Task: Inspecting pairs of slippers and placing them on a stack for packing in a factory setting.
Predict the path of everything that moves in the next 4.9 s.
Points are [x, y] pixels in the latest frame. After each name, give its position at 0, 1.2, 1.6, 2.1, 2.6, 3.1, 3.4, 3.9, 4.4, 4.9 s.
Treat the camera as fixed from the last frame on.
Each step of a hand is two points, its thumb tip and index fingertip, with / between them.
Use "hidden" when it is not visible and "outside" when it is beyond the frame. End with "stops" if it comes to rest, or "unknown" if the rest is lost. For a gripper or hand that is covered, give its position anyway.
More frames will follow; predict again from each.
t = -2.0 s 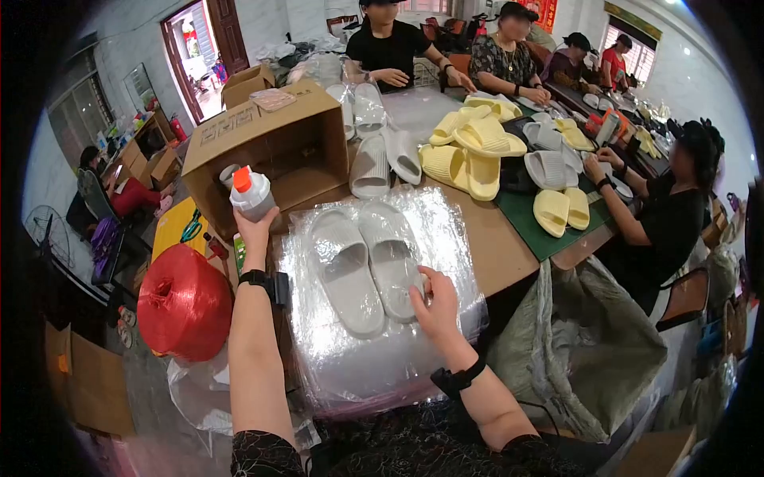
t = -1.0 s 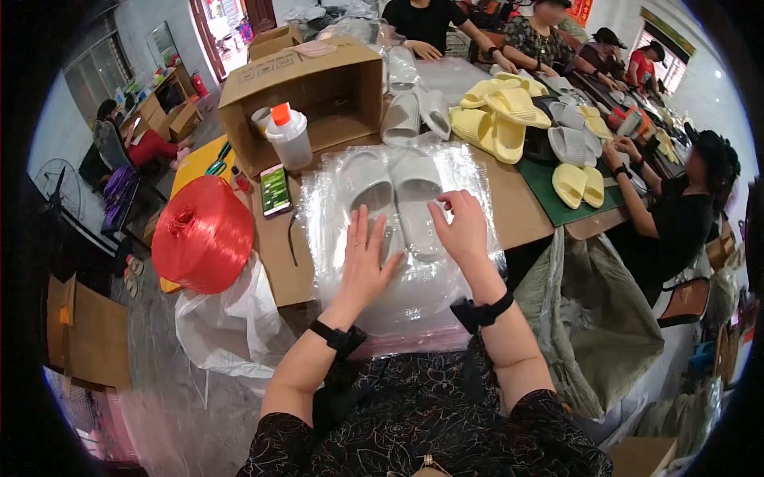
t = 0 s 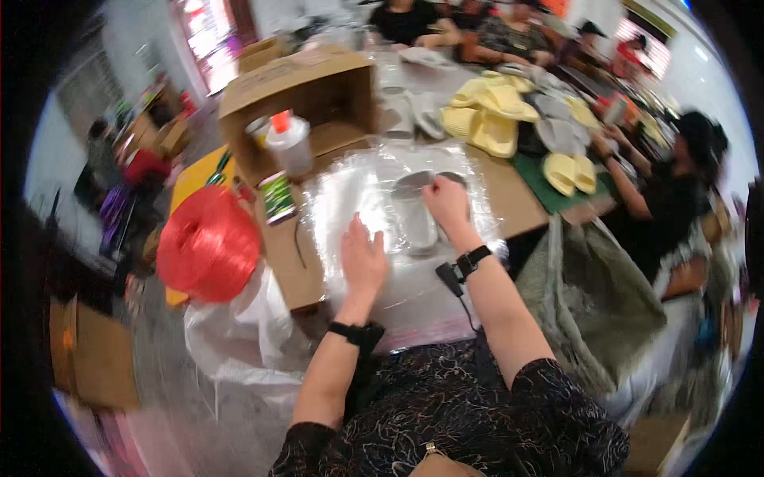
yellow slipper, left foot: [559, 173] [558, 173] [527, 176] [498, 177] [498, 177] [500, 185] [403, 217] [405, 215] [518, 249] [508, 259]
yellow slipper, right foot: [584, 173] [584, 173] [577, 194] [551, 204] [528, 208] [517, 142] [448, 201] [447, 195] [539, 243] [526, 248]
left hand: [379, 235]/[358, 217] [379, 242]/[355, 220] [381, 243]/[357, 220] [382, 242]/[358, 220] [385, 242]/[360, 220] [388, 240]/[362, 219] [386, 241]/[362, 219] [395, 250]/[370, 220] [398, 231]/[381, 199] [418, 275]/[408, 236]
right hand: [427, 185]/[434, 189] [547, 193]/[554, 189] [504, 196]/[513, 193] [522, 190]/[545, 170] [506, 195]/[515, 178] [530, 147]/[511, 144] [426, 205]/[425, 200] [419, 199]/[432, 202] [531, 246]/[527, 241] [519, 258]/[516, 248]

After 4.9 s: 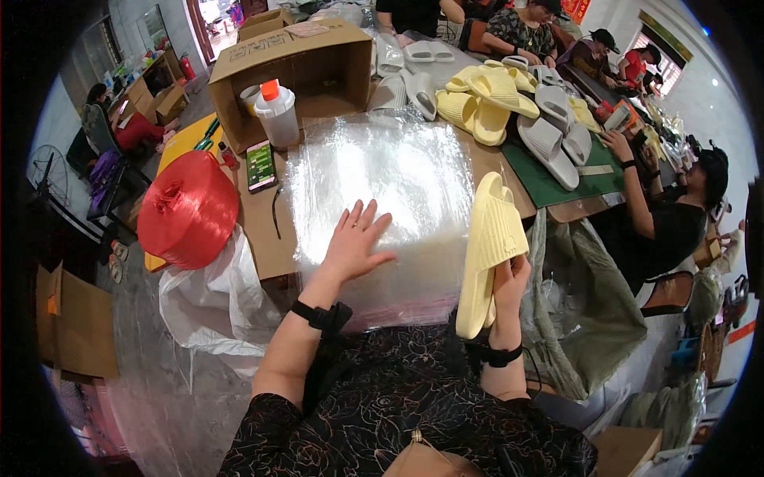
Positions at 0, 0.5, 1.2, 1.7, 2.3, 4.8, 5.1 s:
yellow slipper, left foot: [487, 248] [413, 301] [388, 236] [366, 189] [367, 194] [357, 178] [357, 178]
yellow slipper, right foot: [506, 238] [450, 248] [440, 225] [412, 183] stops
left hand: [394, 255]/[387, 215] [384, 216]/[388, 200] [415, 258]/[429, 231] [375, 254]/[388, 221] [343, 255]/[333, 206] [308, 252]/[310, 239] [308, 249]/[303, 236]
right hand: [499, 248]/[497, 237] [445, 290]/[442, 269] [416, 240]/[420, 239] [386, 203]/[396, 177] [419, 240]/[435, 211] [469, 257]/[459, 230] [435, 263]/[423, 239]

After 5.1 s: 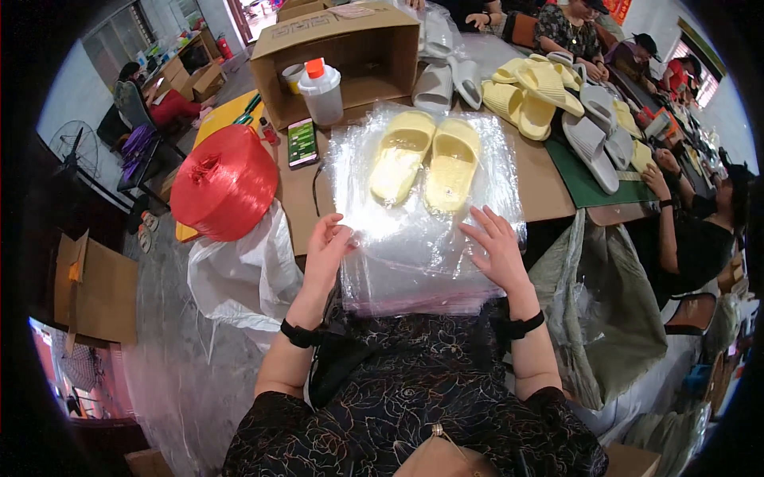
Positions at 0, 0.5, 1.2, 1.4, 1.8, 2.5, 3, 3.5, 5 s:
clear plastic bag: [423, 185] [423, 186] [433, 184] [432, 180] [431, 175] [430, 171] [430, 170] [431, 167] [433, 163]
left hand: [347, 228]/[342, 215] [354, 240]/[352, 250] [368, 256]/[375, 250] [368, 240]/[372, 241] [378, 206]/[373, 217] [427, 217]/[426, 192] [415, 218]/[413, 189] [412, 218]/[411, 188] [399, 217]/[397, 191]
right hand: [472, 253]/[463, 228] [465, 251]/[461, 227] [506, 252]/[500, 247] [506, 240]/[501, 242] [502, 213]/[508, 224] [429, 236]/[427, 208] [488, 226]/[504, 203] [399, 244]/[404, 207] [478, 217]/[503, 192]

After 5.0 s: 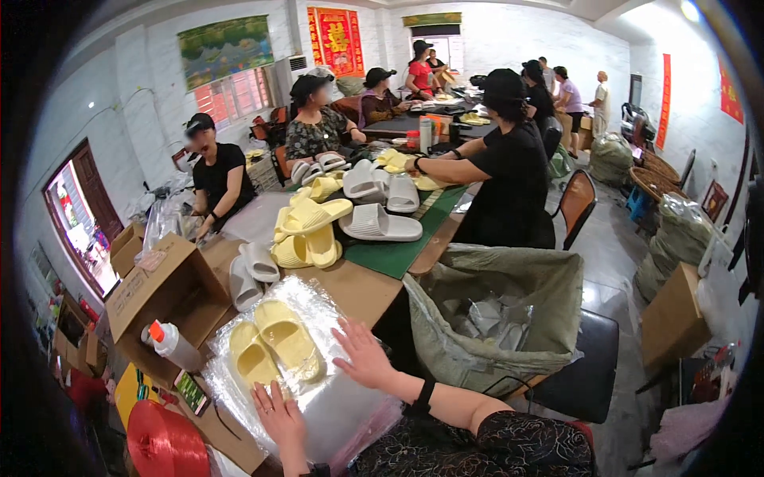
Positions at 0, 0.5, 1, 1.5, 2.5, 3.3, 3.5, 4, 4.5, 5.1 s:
yellow slipper, left foot: [254, 359] [254, 359] [254, 359] [254, 359] [256, 362] [349, 288] [459, 280] [480, 332] stops
yellow slipper, right foot: [290, 340] [290, 340] [290, 340] [290, 340] [284, 333] [366, 272] [474, 263] [506, 332] stops
clear plastic bag: [277, 348] [277, 348] [277, 348] [277, 348] [277, 348] [360, 283] [475, 269] [494, 319] stops
yellow slipper, left foot: [315, 216] [315, 216] [315, 216] [315, 216] [315, 216] [315, 216] [315, 216] [315, 216] [321, 209] [280, 215]
yellow slipper, right foot: [288, 218] [288, 218] [288, 218] [288, 218] [288, 218] [288, 218] [288, 218] [288, 218] [288, 218] [269, 229]
left hand: [290, 402]/[273, 385] [291, 402]/[274, 386] [288, 402]/[272, 385] [288, 402]/[272, 385] [296, 398]/[264, 383] [298, 399]/[253, 386] [294, 399]/[254, 385] [297, 399]/[257, 387] [304, 403]/[263, 391] [303, 399]/[263, 389]
right hand: [334, 360]/[334, 328] [304, 400]/[291, 371] [339, 359]/[341, 332] [281, 360]/[299, 339] [266, 351]/[284, 346] [363, 295]/[360, 301] [474, 278]/[460, 273] [389, 279]/[386, 271] [314, 212]/[329, 197] [285, 205]/[291, 212]

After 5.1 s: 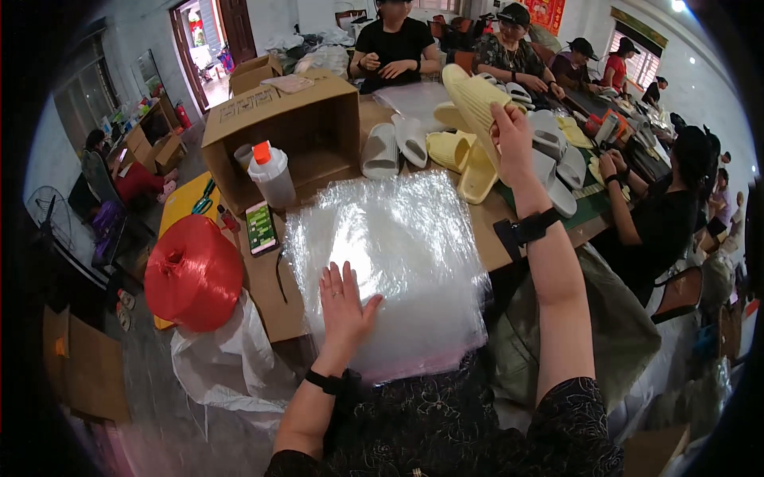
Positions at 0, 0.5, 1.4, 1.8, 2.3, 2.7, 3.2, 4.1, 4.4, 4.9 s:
yellow slipper, left foot: [480, 110] [378, 215] [369, 229] [382, 214] [373, 268] [371, 267] [371, 267] [443, 296] stops
yellow slipper, right foot: [457, 116] [444, 218] [408, 210] [424, 201] [421, 255] [418, 256] [418, 255] [490, 281] stops
clear plastic bag: [388, 274] [388, 274] [388, 274] [388, 274] [388, 274] [388, 274] [388, 274] [388, 274] [385, 245] [386, 245]
left hand: [379, 297]/[346, 265] [380, 293]/[345, 261] [366, 293]/[337, 260] [370, 294]/[340, 263] [367, 295]/[341, 266] [369, 297]/[339, 270] [370, 297]/[341, 271] [378, 278]/[355, 244] [389, 315]/[387, 280] [392, 329]/[391, 283]
right hand: [492, 104]/[492, 115] [371, 205]/[378, 206] [379, 219]/[387, 215] [394, 202]/[403, 206] [385, 259]/[401, 264] [384, 258]/[399, 265] [383, 259]/[398, 265] [461, 292]/[467, 300] [463, 296]/[464, 305] [461, 298]/[465, 307]

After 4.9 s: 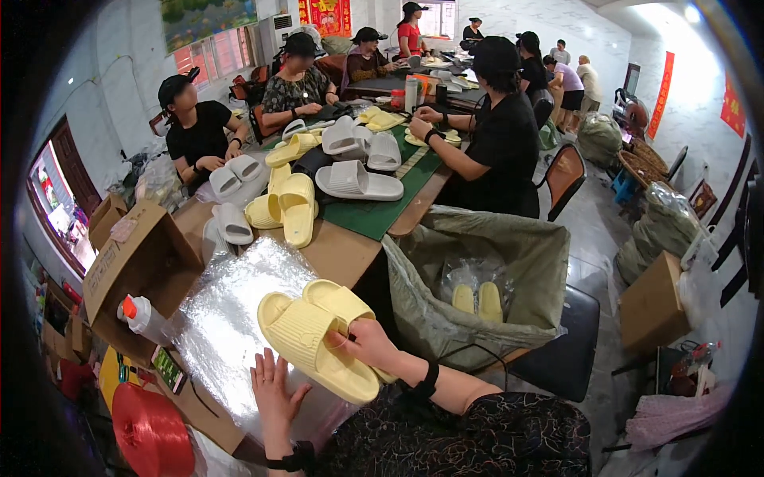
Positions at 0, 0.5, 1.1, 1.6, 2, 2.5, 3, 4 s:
yellow slipper, left foot: [315, 346] [317, 344] [347, 305] [337, 320] [336, 330] [314, 361] [305, 379] [229, 341]
yellow slipper, right foot: [340, 310] [342, 307] [368, 285] [352, 294] [330, 299] [325, 322] [316, 339] [244, 324]
clear plastic bag: [253, 328] [248, 327] [219, 366] [217, 373] [210, 376] [205, 372] [204, 388] [183, 394]
left hand: [310, 389]/[280, 355] [310, 382]/[281, 349] [285, 360]/[277, 343] [316, 383]/[286, 345] [260, 356]/[264, 340] [261, 370]/[259, 343] [294, 376]/[300, 344] [233, 412]/[231, 395]
right hand: [330, 334]/[345, 337] [332, 333]/[347, 338] [370, 296]/[380, 301] [358, 308]/[369, 312] [358, 329]/[354, 315] [333, 348]/[348, 339] [325, 364]/[331, 357] [294, 384]/[280, 371]

